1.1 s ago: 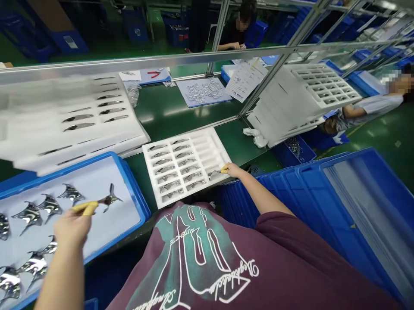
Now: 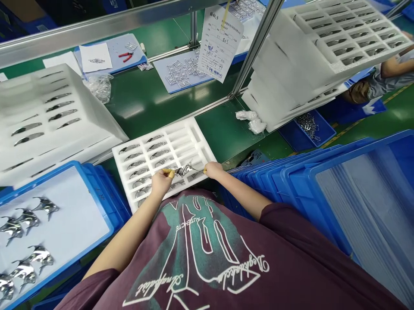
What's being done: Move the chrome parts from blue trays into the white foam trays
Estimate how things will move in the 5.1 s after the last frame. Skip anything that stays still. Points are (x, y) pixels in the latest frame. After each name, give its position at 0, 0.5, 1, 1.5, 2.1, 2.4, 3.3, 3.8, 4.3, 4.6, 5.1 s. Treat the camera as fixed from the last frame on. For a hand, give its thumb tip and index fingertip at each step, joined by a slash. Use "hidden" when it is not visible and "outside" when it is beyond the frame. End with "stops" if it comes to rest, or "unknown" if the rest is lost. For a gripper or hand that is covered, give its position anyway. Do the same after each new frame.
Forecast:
chrome part: (184, 170) (190, 170) (193, 168) (193, 168) (182, 169) stops
chrome part: (40, 256) (40, 256) (40, 256) (40, 256) (40, 256) (47, 254) (70, 237) (110, 206) (174, 160) (177, 160) (178, 162)
chrome part: (47, 206) (47, 206) (47, 206) (47, 206) (47, 206) (47, 206) (47, 206) (47, 206) (88, 196) (111, 191) (157, 167)
left hand: (174, 172)/(173, 174) (179, 168)/(178, 170) (168, 181)/(168, 175) (160, 196)/(162, 192) (48, 255)/(39, 255) (46, 248)/(44, 243) (64, 238)/(72, 229) unknown
right hand: (205, 173)/(205, 174) (198, 169)/(200, 170) (202, 166)/(201, 167) (204, 166)/(205, 167) (205, 150)/(207, 149) (181, 153)/(185, 146) (96, 228)/(102, 228) (127, 208)/(134, 206) (184, 159)/(185, 159) (188, 158)/(188, 158) (182, 159)/(186, 158)

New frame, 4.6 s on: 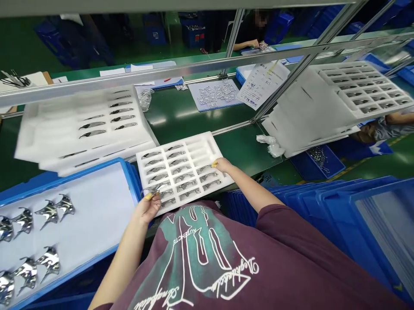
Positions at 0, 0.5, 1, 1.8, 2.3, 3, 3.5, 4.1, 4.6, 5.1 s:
chrome part: (154, 189) (192, 173) (201, 163) stops
chrome part: (49, 261) (49, 261) (49, 261) (49, 261) (58, 261) (92, 249) (129, 216) (196, 155) (198, 156) hidden
chrome part: (27, 273) (27, 273) (27, 273) (27, 273) (27, 273) (27, 273) (55, 249) (92, 218) (155, 176) (186, 168)
left hand: (155, 192)/(153, 191) (187, 181)/(186, 179) (189, 178)/(186, 175) (121, 216)/(120, 213) (56, 254)/(58, 247) (80, 249)/(83, 241) unknown
right hand: (213, 169)/(213, 169) (207, 170)/(211, 169) (205, 164)/(205, 165) (212, 164)/(214, 164) (198, 168)/(198, 166) (111, 248)/(119, 243) (137, 224)/(146, 222) (204, 156)/(202, 156) (206, 156)/(205, 157) (191, 163)/(194, 165)

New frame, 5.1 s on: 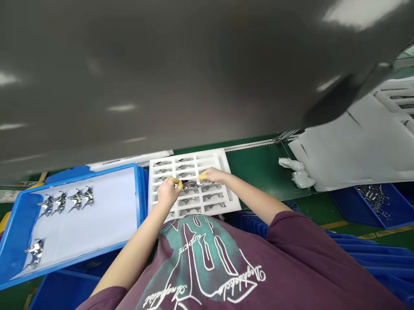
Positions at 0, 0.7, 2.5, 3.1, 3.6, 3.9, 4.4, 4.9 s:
chrome part: (190, 183) hidden (206, 166) stops
chrome part: (35, 252) (35, 252) hidden (107, 219) (128, 214) (156, 199) (202, 155) (205, 158)
chrome part: (87, 197) (87, 197) (87, 197) (87, 197) (87, 197) (90, 196) (139, 197) (157, 197)
left hand: (178, 184)/(178, 184) (173, 206)/(173, 202) (41, 245)/(50, 240) (88, 221)/(98, 220) (98, 209)/(103, 201) (86, 205)/(92, 204) (140, 209)/(142, 206) (160, 209)/(162, 206)
right hand: (197, 178)/(200, 181) (207, 161)/(209, 164) (142, 214)/(140, 209) (116, 222)/(125, 221) (138, 221)/(144, 221) (165, 206)/(171, 208) (211, 156)/(210, 155) (212, 158)/(213, 158)

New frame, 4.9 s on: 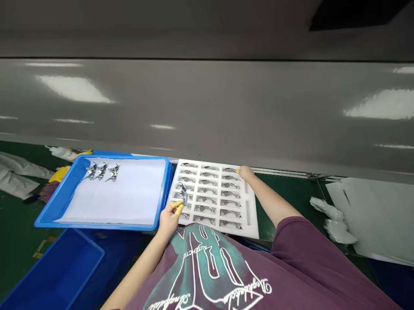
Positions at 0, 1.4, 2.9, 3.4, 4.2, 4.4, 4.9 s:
chrome part: (183, 194) (180, 200) (227, 189) (255, 209) (251, 207) stops
chrome part: (113, 172) (113, 172) hidden hidden (191, 181) (203, 185) (220, 194)
right hand: (236, 173)/(237, 173) (244, 177)/(240, 175) (227, 205)/(227, 204) (252, 220)/(252, 219) (249, 216)/(252, 218) (248, 217)/(250, 217) (246, 218)/(247, 217)

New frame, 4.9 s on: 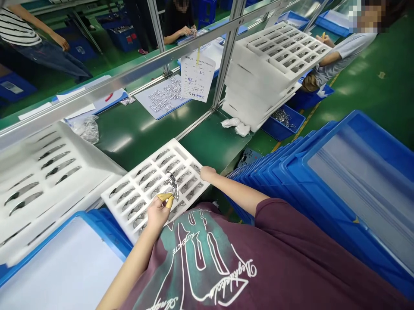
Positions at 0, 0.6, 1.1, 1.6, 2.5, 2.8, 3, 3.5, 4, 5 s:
chrome part: (173, 184) (173, 186) (172, 186) (174, 171) (178, 152) (177, 151) (177, 150) (181, 153) stops
left hand: (170, 198)/(171, 196) (170, 198)/(171, 198) (169, 198)/(169, 196) (172, 185)/(171, 188) (144, 232)/(132, 234) (145, 232)/(132, 235) (145, 232)/(132, 235) (146, 233)/(132, 237) (145, 234)/(132, 238) (147, 232)/(134, 234)
right hand: (202, 179)/(203, 177) (194, 165)/(194, 166) (196, 167)/(195, 168) (179, 181)/(180, 182) (181, 156)/(184, 155) (182, 159)/(185, 158) (183, 158)/(184, 157) (177, 151)/(177, 149) (179, 154)/(182, 152) (188, 158)/(190, 159)

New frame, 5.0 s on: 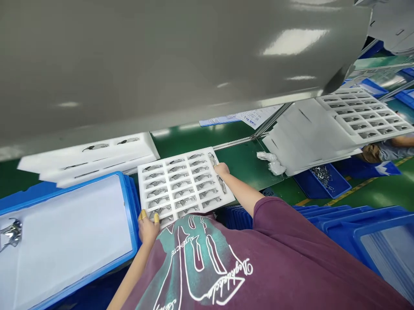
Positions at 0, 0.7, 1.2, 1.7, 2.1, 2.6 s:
right hand: (215, 168)/(216, 170) (213, 168)/(215, 169) (212, 168)/(214, 169) (214, 171)/(214, 171) (215, 173)/(216, 172) (201, 169)/(205, 161)

